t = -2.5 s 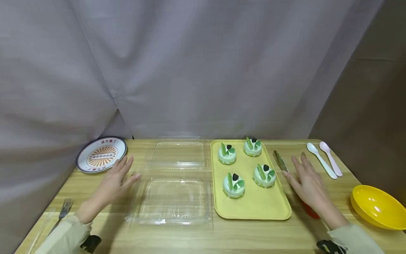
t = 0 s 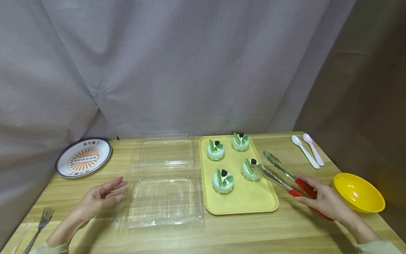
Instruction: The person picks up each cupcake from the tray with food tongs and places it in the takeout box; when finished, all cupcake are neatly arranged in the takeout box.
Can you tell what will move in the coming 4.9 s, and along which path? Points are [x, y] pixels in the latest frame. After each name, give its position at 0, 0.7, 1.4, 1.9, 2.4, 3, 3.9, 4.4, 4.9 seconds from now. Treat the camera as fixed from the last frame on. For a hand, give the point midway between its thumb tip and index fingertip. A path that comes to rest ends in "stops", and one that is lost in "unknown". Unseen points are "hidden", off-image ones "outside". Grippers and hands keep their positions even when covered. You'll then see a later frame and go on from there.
red-handled metal tongs: [294, 186] [293, 187] [289, 186] [289, 185] [239, 184] [176, 193] [167, 193] stops
green cupcake with berry: [252, 170] [252, 170] [253, 170] [254, 165] [215, 155] [146, 181] [142, 186] stops
right hand: [301, 185] [297, 188] [293, 186] [295, 184] [257, 179] [190, 188] [180, 190] stops

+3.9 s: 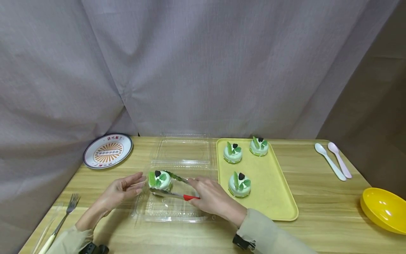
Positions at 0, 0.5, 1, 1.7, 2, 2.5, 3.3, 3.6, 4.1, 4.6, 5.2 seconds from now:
red-handled metal tongs: [186, 190] [187, 191] [186, 193] [203, 191] [263, 182] [287, 196] [280, 197] [274, 193] [219, 194] [208, 197] [206, 197]
green cupcake with berry: [240, 185] [240, 185] [240, 185] [240, 185] [240, 185] [240, 185] [240, 185] [233, 177] [175, 191] [168, 198] [167, 202]
right hand: [196, 189] [196, 191] [196, 192] [212, 188] [269, 183] [293, 195] [286, 196] [280, 192] [227, 192] [216, 196] [214, 196]

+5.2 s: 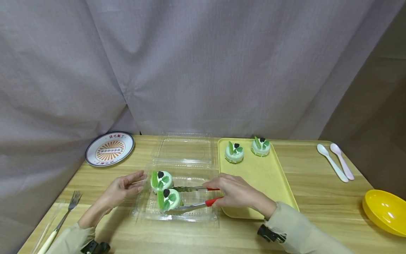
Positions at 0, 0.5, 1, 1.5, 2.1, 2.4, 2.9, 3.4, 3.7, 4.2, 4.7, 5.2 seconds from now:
red-handled metal tongs: [207, 196] [204, 197] [204, 198] [207, 196] [206, 195] [207, 195] [208, 194] [230, 187] [262, 169] [273, 170] [267, 167] [265, 167]
right hand: [215, 195] [212, 196] [213, 197] [215, 195] [215, 194] [215, 194] [217, 193] [239, 183] [269, 169] [281, 169] [275, 167] [273, 167]

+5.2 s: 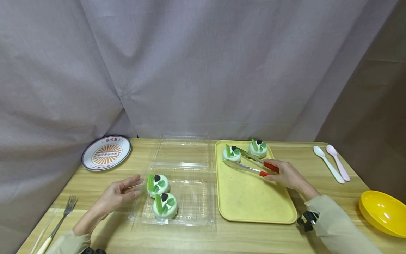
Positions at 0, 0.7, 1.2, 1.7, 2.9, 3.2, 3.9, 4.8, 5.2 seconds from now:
red-handled metal tongs: [263, 169] [263, 170] [227, 181] [221, 182] [216, 182] [225, 180] [295, 162] [289, 163] [288, 165]
green cupcake with berry: [232, 155] [228, 154] [187, 177] [183, 184] stops
right hand: [270, 168] [270, 170] [237, 180] [230, 181] [226, 180] [235, 178] [302, 161] [297, 163] [297, 165]

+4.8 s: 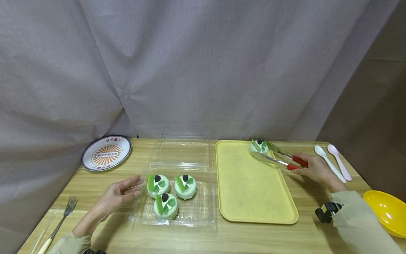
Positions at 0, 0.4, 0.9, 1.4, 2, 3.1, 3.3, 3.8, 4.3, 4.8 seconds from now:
red-handled metal tongs: [290, 163] [289, 165] [293, 168] [292, 165] [280, 166] [230, 190] [228, 193] [226, 195] [223, 198] [228, 193]
green cupcake with berry: [258, 148] [258, 149] [259, 151] [259, 150] [245, 151] [190, 202] [190, 204] [190, 205] [194, 207] [194, 206]
right hand: [298, 163] [297, 165] [301, 169] [300, 166] [287, 166] [238, 189] [236, 191] [235, 195] [236, 200] [237, 198]

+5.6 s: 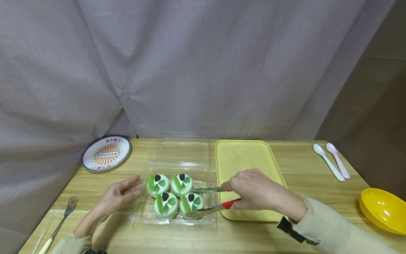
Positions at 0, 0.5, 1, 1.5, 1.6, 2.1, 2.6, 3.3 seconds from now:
red-handled metal tongs: [225, 198] [225, 198] [235, 193] [240, 193] [242, 192] [254, 181] [264, 165] [301, 173]
right hand: [239, 201] [238, 201] [246, 198] [248, 194] [250, 192] [261, 182] [274, 165] [307, 174]

